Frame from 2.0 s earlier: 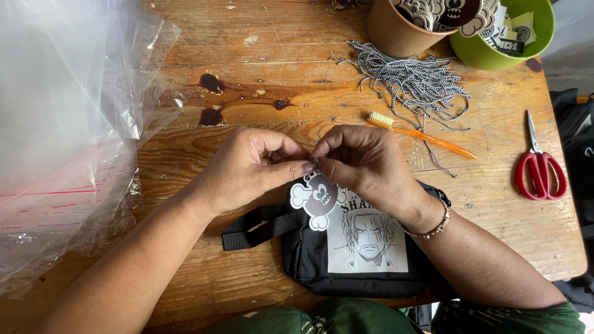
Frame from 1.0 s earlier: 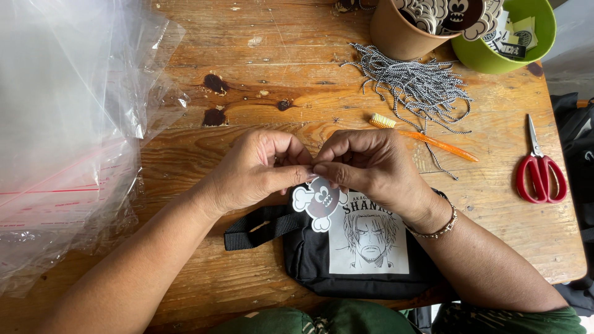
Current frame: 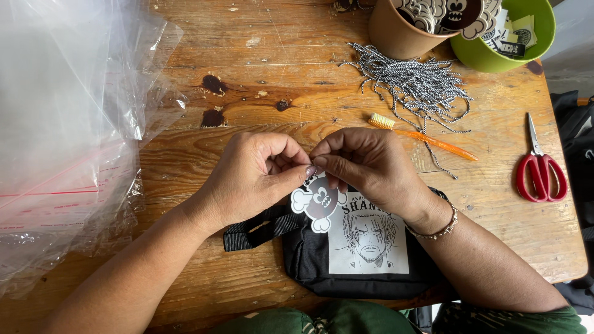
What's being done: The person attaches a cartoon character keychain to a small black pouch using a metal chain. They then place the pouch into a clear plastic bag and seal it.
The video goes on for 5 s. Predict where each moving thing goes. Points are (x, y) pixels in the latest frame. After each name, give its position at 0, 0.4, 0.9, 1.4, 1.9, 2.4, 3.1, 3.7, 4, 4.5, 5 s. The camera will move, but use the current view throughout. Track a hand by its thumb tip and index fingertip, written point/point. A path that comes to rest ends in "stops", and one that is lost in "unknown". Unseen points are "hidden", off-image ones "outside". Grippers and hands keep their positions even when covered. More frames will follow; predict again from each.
left hand: (309, 170)/(307, 175) (308, 166)/(307, 173) (312, 167)/(316, 166) (309, 168)/(312, 155) (308, 160)/(308, 163) (304, 158)/(309, 158) (304, 165)/(303, 171) (304, 164)/(304, 173) (304, 165)/(302, 173) (309, 163)/(308, 169) (299, 156)/(301, 158)
right hand: (317, 161)/(313, 161) (315, 158)/(321, 171) (321, 164)/(326, 170) (315, 159)/(327, 174) (312, 172)/(314, 164) (314, 166)/(316, 165) (312, 163)/(315, 162) (310, 167)/(310, 160) (309, 169)/(311, 163) (309, 164)/(315, 170) (314, 159)/(323, 164)

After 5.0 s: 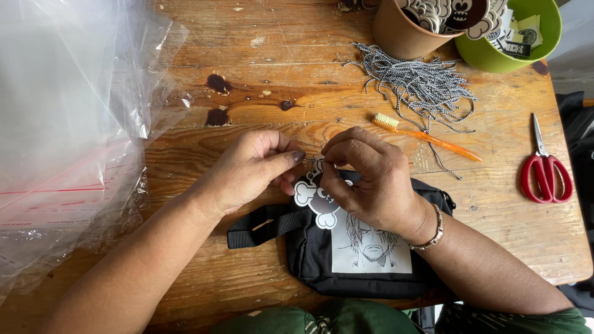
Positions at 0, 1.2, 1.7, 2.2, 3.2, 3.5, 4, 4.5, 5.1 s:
skull and crossbones cartoon keychain: (324, 197) (335, 215) (329, 175) (330, 143) (332, 148) (336, 153) (327, 161) (326, 166) (353, 174)
black pouch with white Shanks patch: (366, 240) (366, 240) (352, 227) (330, 205) (323, 206) (329, 216) (326, 232) (328, 229) (331, 261)
left hand: (303, 157)/(304, 158) (325, 216)/(294, 178) (321, 192)/(306, 157) (314, 192)/(269, 138) (304, 170)/(274, 122) (302, 172)/(281, 129) (291, 124)/(297, 124) (299, 167)/(306, 155) (317, 206)/(324, 181)
right hand: (317, 160)/(327, 164) (361, 213)/(359, 168) (373, 195)/(382, 173) (367, 190)/(375, 174) (341, 167)/(359, 144) (337, 179)/(363, 127) (339, 183)/(341, 157) (343, 163)/(344, 146) (375, 159)/(354, 130)

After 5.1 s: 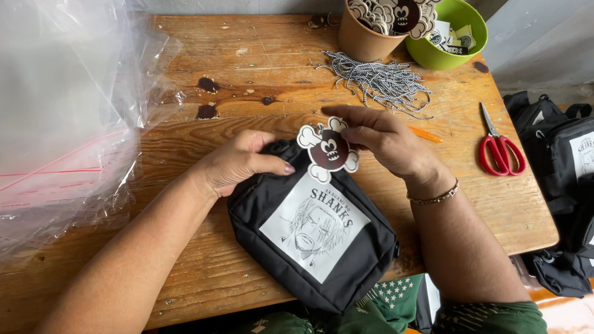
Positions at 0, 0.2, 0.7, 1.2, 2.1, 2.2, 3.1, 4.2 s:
skull and crossbones cartoon keychain: (329, 150) (310, 113) (287, 114) (287, 135) (344, 129) (330, 154) (288, 146) (303, 144)
black pouch with white Shanks patch: (313, 227) (310, 188) (311, 234) (323, 246) (312, 231) (307, 224) (292, 182) (308, 189)
left hand: (296, 176)/(303, 157) (269, 148)/(277, 134) (281, 192)/(305, 152) (311, 194)/(335, 157) (294, 174)/(306, 152) (286, 163)/(294, 147) (266, 138)/(263, 114) (282, 132)/(271, 112)
right hand: (345, 133)/(326, 112) (335, 137)/(340, 105) (357, 113)/(315, 121) (324, 127)/(296, 111) (375, 125)/(375, 108) (359, 152)/(367, 150) (295, 203)/(304, 177) (304, 208)/(314, 182)

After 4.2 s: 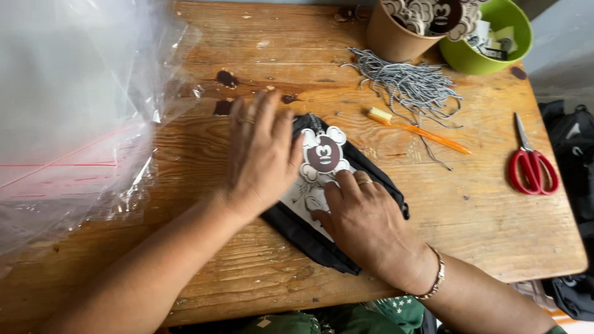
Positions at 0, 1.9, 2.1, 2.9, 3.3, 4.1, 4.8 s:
skull and crossbones cartoon keychain: (323, 153) (323, 153) (323, 153) (323, 153) (329, 151) (339, 148) (344, 163)
black pouch with white Shanks patch: (327, 195) (327, 195) (327, 195) (327, 195) (327, 195) (331, 194) (347, 208)
clear plastic zip bag: hidden outside (107, 116) (222, 97) (232, 94) (243, 76) (246, 88)
left hand: (302, 134)/(292, 113) (82, 110)/(75, 131) (129, 85)/(113, 107) (279, 135)/(281, 134) (271, 138)/(250, 111) (241, 114)/(253, 86) (287, 139)/(296, 129)

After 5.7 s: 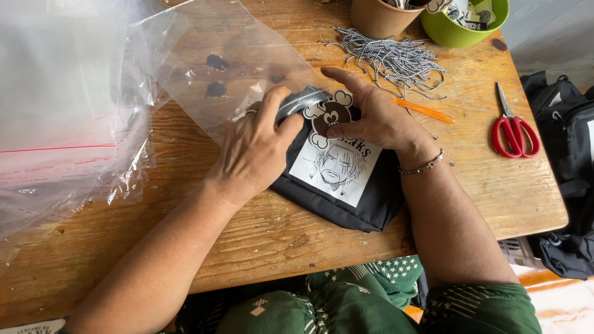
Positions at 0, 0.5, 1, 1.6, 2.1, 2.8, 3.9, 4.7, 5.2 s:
skull and crossbones cartoon keychain: (330, 119) (320, 119) (319, 113) (306, 112) (309, 108) (313, 99) (345, 78) (337, 81) (328, 82)
black pouch with white Shanks patch: (332, 165) (319, 168) (318, 163) (302, 158) (304, 149) (303, 144) (326, 129) (315, 122) (307, 123)
clear plastic zip bag: (230, 67) (223, 70) (239, 58) (241, 52) (247, 49) (271, 48) (283, 45) (269, 51) (280, 50)
left hand: (284, 121)/(292, 120) (295, 123)/(306, 112) (290, 126)/(290, 122) (285, 115)/(287, 105) (275, 113)/(273, 102) (258, 113)/(254, 105) (249, 115)/(234, 85) (267, 123)/(252, 101) (284, 119)/(269, 109)
right hand: (326, 136)/(321, 66) (308, 138)/(300, 76) (313, 116)/(316, 86) (320, 111)/(325, 74) (326, 97)/(334, 78) (328, 92)/(333, 83) (362, 67)/(372, 57) (351, 72)/(362, 64) (349, 70)/(366, 70)

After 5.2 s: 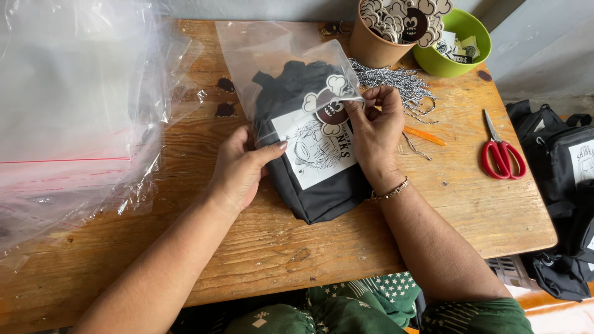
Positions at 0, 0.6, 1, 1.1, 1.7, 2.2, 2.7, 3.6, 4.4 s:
skull and crossbones cartoon keychain: (329, 106) (313, 96) (296, 91) (299, 88) (301, 93) (290, 92) (283, 83) (292, 83) (300, 100)
black pouch with white Shanks patch: (311, 142) (298, 133) (278, 124) (283, 121) (283, 124) (274, 118) (271, 116) (281, 112) (290, 131)
clear plastic zip bag: (288, 76) (273, 74) (262, 73) (264, 74) (260, 80) (248, 72) (253, 77) (266, 87) (274, 110)
left hand: (290, 138)/(275, 128) (284, 139)/(262, 134) (273, 119)/(258, 129) (271, 129)/(249, 136) (270, 139)/(266, 95) (287, 160)/(294, 138) (275, 163)/(270, 165) (302, 153)/(293, 159) (322, 187)/(306, 193)
right hand: (349, 96)/(365, 96) (335, 105)/(347, 101) (317, 126)/(327, 106) (321, 119)/(330, 106) (301, 169)/(312, 100) (311, 177)/(299, 147) (332, 152)/(322, 140) (457, 53)/(453, 49) (454, 50)/(465, 43)

